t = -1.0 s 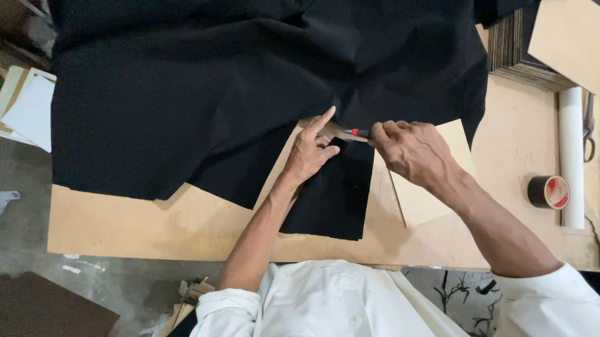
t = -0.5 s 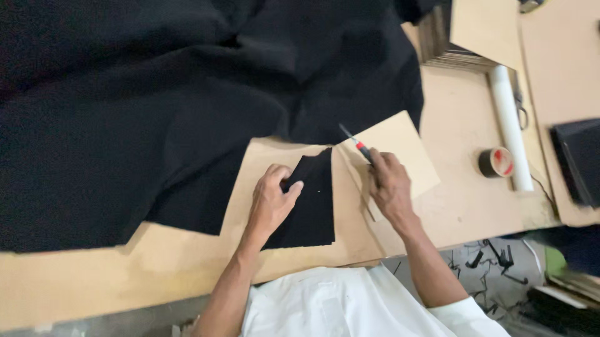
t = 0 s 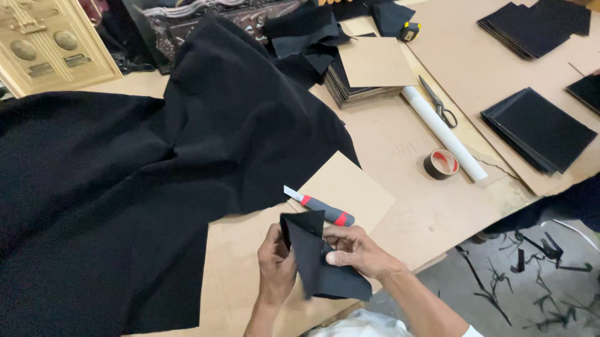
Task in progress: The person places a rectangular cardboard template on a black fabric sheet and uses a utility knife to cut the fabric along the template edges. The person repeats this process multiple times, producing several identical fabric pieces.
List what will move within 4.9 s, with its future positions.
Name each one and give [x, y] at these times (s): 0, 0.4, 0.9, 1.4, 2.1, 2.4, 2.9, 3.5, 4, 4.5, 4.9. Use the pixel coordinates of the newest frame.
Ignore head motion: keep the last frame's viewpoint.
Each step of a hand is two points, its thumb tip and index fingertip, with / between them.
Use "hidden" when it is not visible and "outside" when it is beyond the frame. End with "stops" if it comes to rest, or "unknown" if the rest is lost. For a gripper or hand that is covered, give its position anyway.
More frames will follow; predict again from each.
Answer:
red and black utility knife: [321, 208] [321, 208] [321, 208] [365, 172] [423, 156] stops
rectangular cardboard template: [343, 195] [343, 195] [343, 195] [343, 195] [358, 204] [393, 180] [386, 186] [386, 186] [386, 186] [390, 186] [381, 202]
small black fabric offcut: [319, 259] [388, 109] [298, 66] hidden hidden hidden hidden hidden hidden hidden hidden
large black fabric sheet: [169, 173] [169, 173] [169, 173] [169, 173] [169, 173] [174, 191] [160, 199] [169, 213] stops
left hand: [301, 239]/[298, 229] [285, 222]/[255, 212] [292, 241]/[267, 232] [296, 241]/[282, 232] [335, 249]/[315, 234] [202, 313]/[192, 304] [214, 314]/[211, 322] outside outside [367, 238]/[348, 207] [335, 238]/[324, 215]
right hand: [328, 262]/[314, 237] [390, 104]/[397, 90] [304, 78]/[308, 50] [368, 185]/[368, 165] [396, 197]/[394, 182] [424, 198]/[427, 186] [304, 250]/[298, 234] [258, 291]/[262, 276] [318, 243]/[330, 227] [424, 204]/[438, 187] [418, 247]/[421, 227]

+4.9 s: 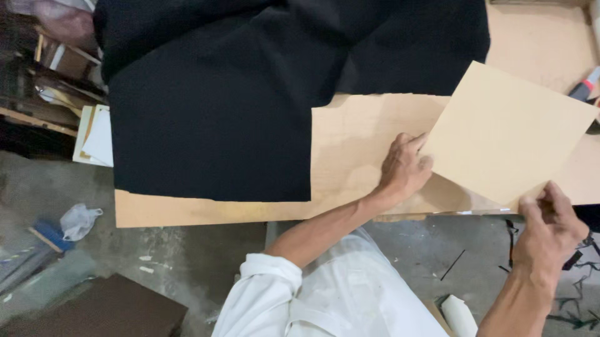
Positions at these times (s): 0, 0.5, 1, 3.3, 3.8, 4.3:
red and black utility knife: [584, 88] [584, 88] [584, 88] outside [425, 171] [335, 205]
rectangular cardboard template: [506, 133] [269, 141] [268, 151] [271, 157] stops
left hand: [425, 154]/[422, 127] [226, 177]/[225, 160] [232, 182]/[232, 168] unknown
right hand: [518, 199]/[536, 179] [322, 184]/[325, 161] [315, 186]/[319, 165] [598, 83]/[598, 92] [437, 167]/[419, 170] [332, 207]/[329, 202]

